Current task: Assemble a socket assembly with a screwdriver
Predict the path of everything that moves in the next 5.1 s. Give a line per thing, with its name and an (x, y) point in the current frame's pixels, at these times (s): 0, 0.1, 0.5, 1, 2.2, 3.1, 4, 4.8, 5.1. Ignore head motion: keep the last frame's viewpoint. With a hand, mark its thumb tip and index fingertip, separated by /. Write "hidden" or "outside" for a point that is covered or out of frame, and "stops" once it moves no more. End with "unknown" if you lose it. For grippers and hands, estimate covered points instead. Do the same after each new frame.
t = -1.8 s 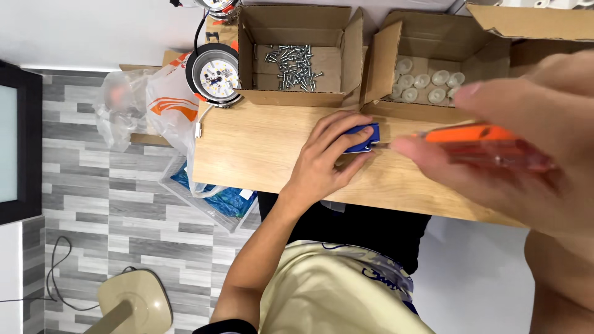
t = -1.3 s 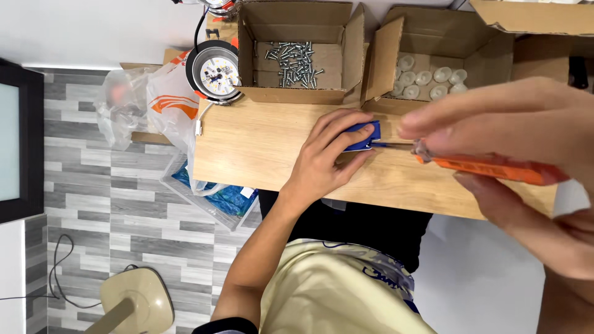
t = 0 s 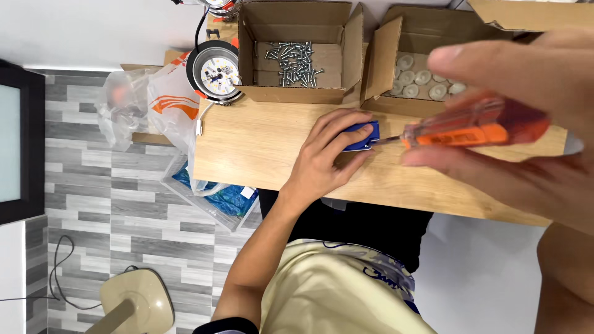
orange-handled screwdriver: (455, 130) (460, 138) (454, 160) (459, 149) (415, 141) (439, 144) (439, 148) (466, 138) (465, 130)
left hand: (373, 148)/(371, 130) (373, 149)/(371, 129) (373, 150)/(371, 130) (375, 150)/(371, 131) (374, 150)/(368, 134) (374, 150)/(372, 131) (375, 150)/(371, 132) (384, 140)/(374, 124) (383, 144)/(372, 127)
right hand: (388, 149)/(426, 82) (387, 149)/(428, 82) (406, 153)/(417, 101) (398, 147)/(441, 72) (449, 163)/(407, 150) (452, 148)/(405, 118) (429, 157)/(417, 117) (427, 160)/(473, 109) (434, 158)/(472, 107)

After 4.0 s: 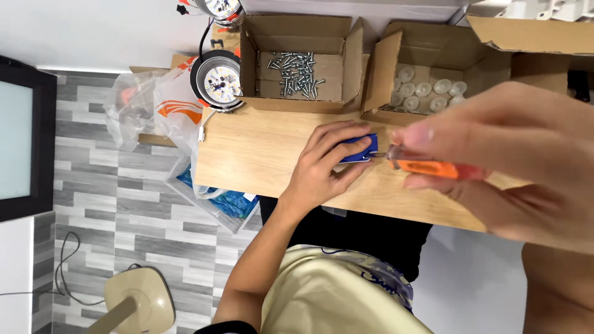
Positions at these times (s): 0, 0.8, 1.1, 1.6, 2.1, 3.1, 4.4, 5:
orange-handled screwdriver: (430, 165) (457, 156) (457, 148) (451, 155) (491, 116) (504, 115) (441, 212) (424, 226)
small silver screw: hidden hidden hidden hidden hidden (326, 99) (309, 184) (312, 205)
left hand: (372, 160)/(368, 143) (382, 151)/(372, 135) (381, 155)/(370, 137) (378, 150)/(370, 134) (375, 148)/(367, 129) (319, 159)/(306, 138) (311, 187)/(306, 184) (302, 203)/(307, 203)
right hand: (421, 173)/(408, 135) (419, 176)/(464, 128) (427, 174)/(464, 125) (398, 62)/(405, 17) (508, 162)/(487, 116) (539, 131)/(542, 93) (453, 226)/(508, 216) (463, 241)/(474, 250)

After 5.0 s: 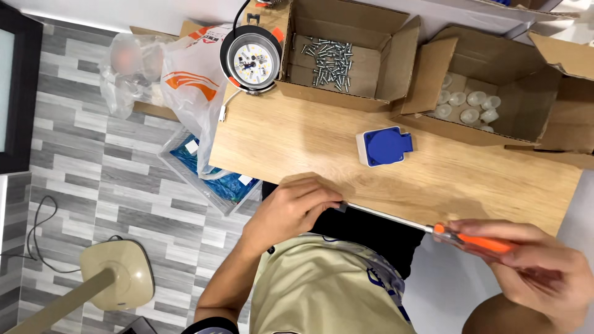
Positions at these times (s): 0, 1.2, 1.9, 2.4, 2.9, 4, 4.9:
orange-handled screwdriver: (450, 236) (553, 217) (534, 208) (538, 201) (536, 209) (549, 209) (543, 213)
blue and white socket assembly: (383, 147) (398, 167) stops
small silver screw: (342, 202) (417, 181) (418, 180) (424, 178) (422, 180) (430, 182) (425, 182)
left hand: (335, 200)/(339, 201) (403, 199)/(406, 153) (428, 187)/(418, 158) stops
right hand: (488, 255)/(503, 265) outside/(583, 221) (567, 227)/(567, 177) (502, 201)/(561, 213) (540, 233)/(580, 179) (524, 241)/outside (539, 258)/outside

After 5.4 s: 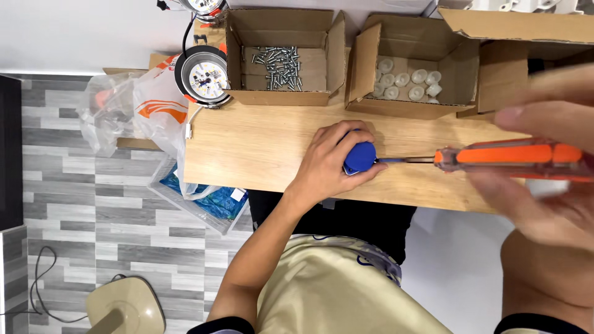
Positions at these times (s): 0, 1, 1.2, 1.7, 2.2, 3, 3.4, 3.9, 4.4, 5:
orange-handled screwdriver: (483, 159) (469, 151) (469, 164) (468, 165) (467, 158) (467, 171) (462, 160) (468, 160) (450, 158) (451, 160)
right hand: (473, 166)/(507, 114) (464, 184)/(483, 89) (474, 168)/(464, 125) (410, 166)/(472, 127) (463, 170)/(439, 136) (459, 176)/(440, 150) (426, 192)/(471, 119) (464, 172)/(448, 132) (417, 192)/(449, 129) (446, 175)/(460, 131)

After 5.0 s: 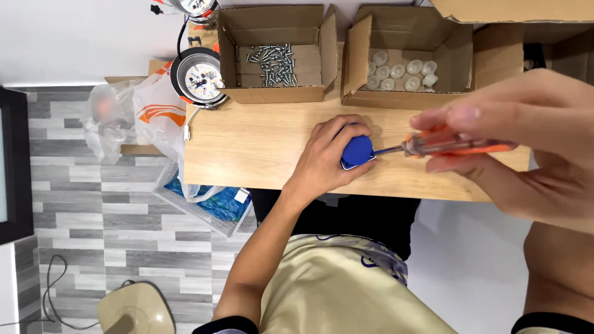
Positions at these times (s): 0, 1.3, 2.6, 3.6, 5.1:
orange-handled screwdriver: (444, 144) (453, 153) (431, 60) (355, 5) (405, 168)
blue and white socket assembly: (355, 148) (358, 154) (343, 136) (346, 136) (342, 141)
small silver screw: hidden hidden hidden (281, 39) (300, 172)
left hand: (376, 162)/(368, 136) (381, 163)/(369, 137) (369, 142)/(350, 117) (370, 140)/(353, 115) (299, 176)/(302, 167)
right hand: (441, 160)/(449, 113) (427, 150)/(480, 113) (470, 59)/(487, 18) (359, 14)/outside (446, 170)/(469, 158)

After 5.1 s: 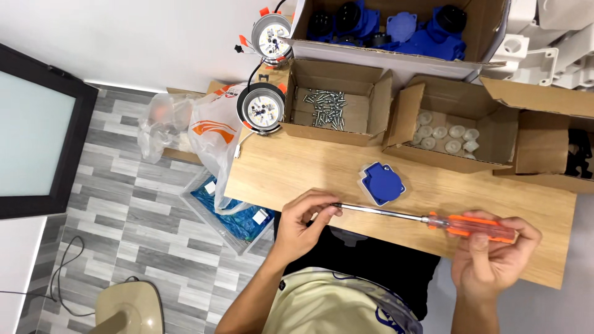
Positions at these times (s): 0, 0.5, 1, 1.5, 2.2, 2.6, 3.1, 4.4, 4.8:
orange-handled screwdriver: (438, 222) (439, 227) (440, 232) (447, 244) (512, 246) (517, 212) (497, 199) (467, 199) (469, 197)
small silver screw: (335, 205) (334, 205) (339, 206) (345, 217) (404, 234) (402, 201) (395, 194) stops
left hand: (336, 209)/(340, 201) (335, 209)/(336, 205) (337, 208)/(340, 206) (336, 209)/(344, 219) (392, 206)/(402, 178) (401, 199)/(387, 174) (399, 197)/(397, 173) stops
right hand: (480, 233)/(506, 225) (479, 244)/(511, 235) (476, 250)/(497, 242) (480, 263)/(497, 252) (580, 271)/(553, 230) outside/(572, 200) (530, 215)/(524, 177) (500, 217)/(507, 162) (451, 202)/(500, 160)

